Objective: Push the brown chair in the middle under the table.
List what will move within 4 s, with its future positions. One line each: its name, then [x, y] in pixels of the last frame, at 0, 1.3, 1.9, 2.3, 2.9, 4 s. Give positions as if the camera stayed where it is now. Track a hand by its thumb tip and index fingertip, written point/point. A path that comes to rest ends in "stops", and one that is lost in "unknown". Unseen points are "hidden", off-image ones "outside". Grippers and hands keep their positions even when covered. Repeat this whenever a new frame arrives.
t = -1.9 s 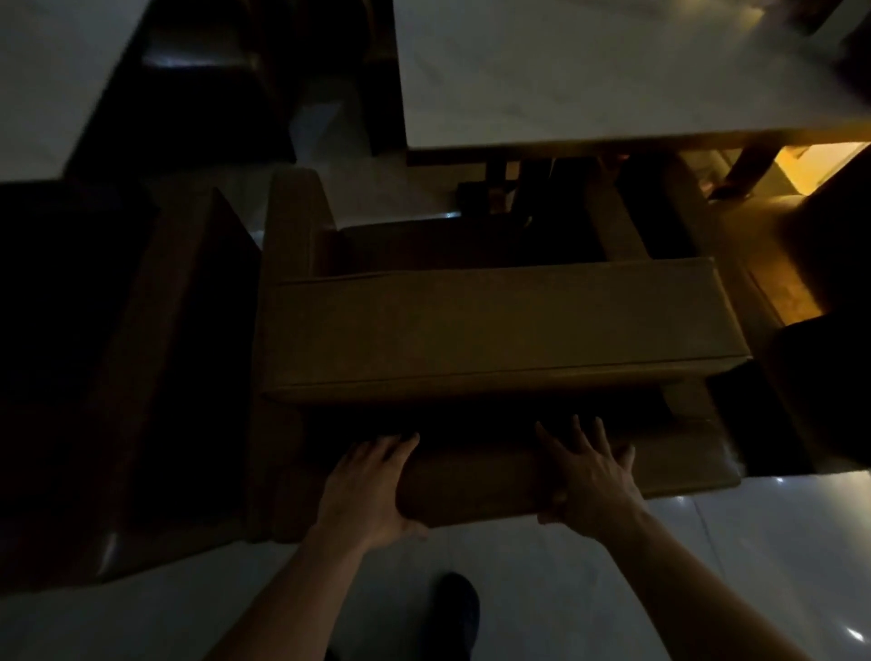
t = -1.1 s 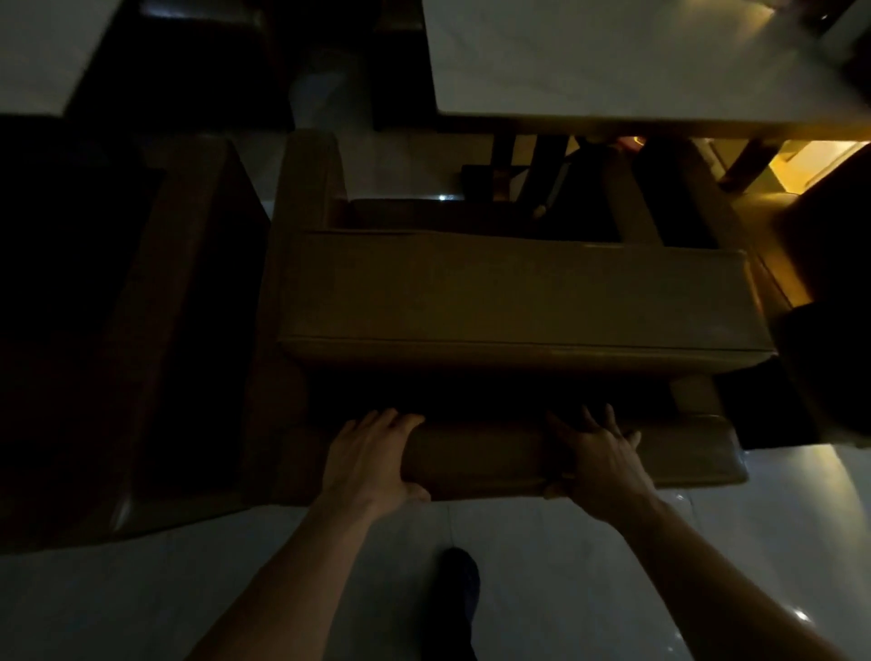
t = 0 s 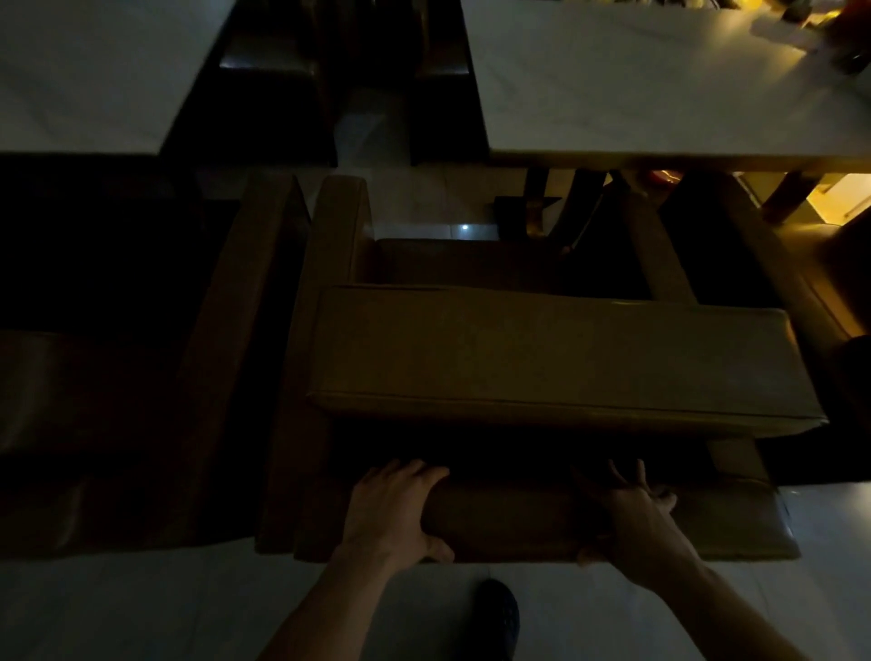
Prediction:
brown leather armchair: [544, 368] [543, 339] [526, 316] [519, 313] [520, 307] [626, 330]
left hand: [456, 549]/[449, 456] [454, 521]/[446, 434] [460, 508]/[450, 422] [462, 506]/[451, 420] [477, 499]/[460, 417] [497, 471]/[459, 395]
right hand: [579, 556]/[571, 458] [570, 525]/[566, 433] [572, 498]/[568, 416] [577, 501]/[566, 416] [586, 489]/[577, 408] [586, 475]/[582, 398]

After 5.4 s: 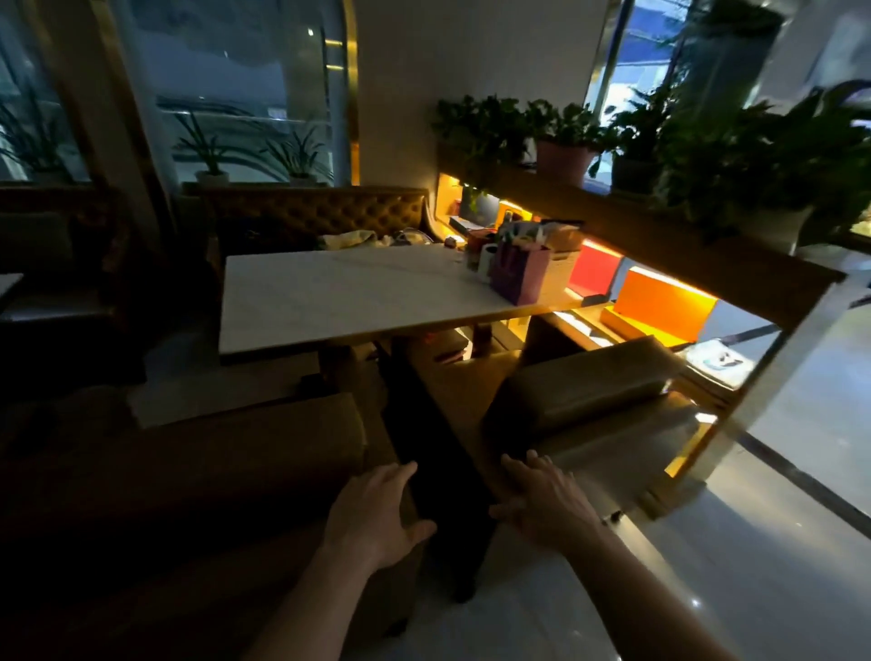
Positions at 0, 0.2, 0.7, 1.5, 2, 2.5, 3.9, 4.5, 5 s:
brown leather armchair: [572, 402] [572, 402] [572, 402] [572, 402] [599, 377] [592, 385] [572, 392] stops
left hand: [437, 521]/[416, 456] [514, 515]/[487, 456] [623, 465]/[601, 429] [613, 445]/[588, 420] [603, 452]/[573, 425] [593, 460]/[563, 436] [566, 472]/[538, 444] [561, 462]/[534, 434] [562, 461]/[534, 433]
right hand: [490, 506]/[504, 448] [563, 507]/[571, 451] [646, 468]/[650, 435] [645, 436]/[634, 400] [633, 441]/[622, 406] [624, 452]/[616, 417] [605, 462]/[595, 425] [598, 453]/[589, 418] [598, 451]/[589, 417]

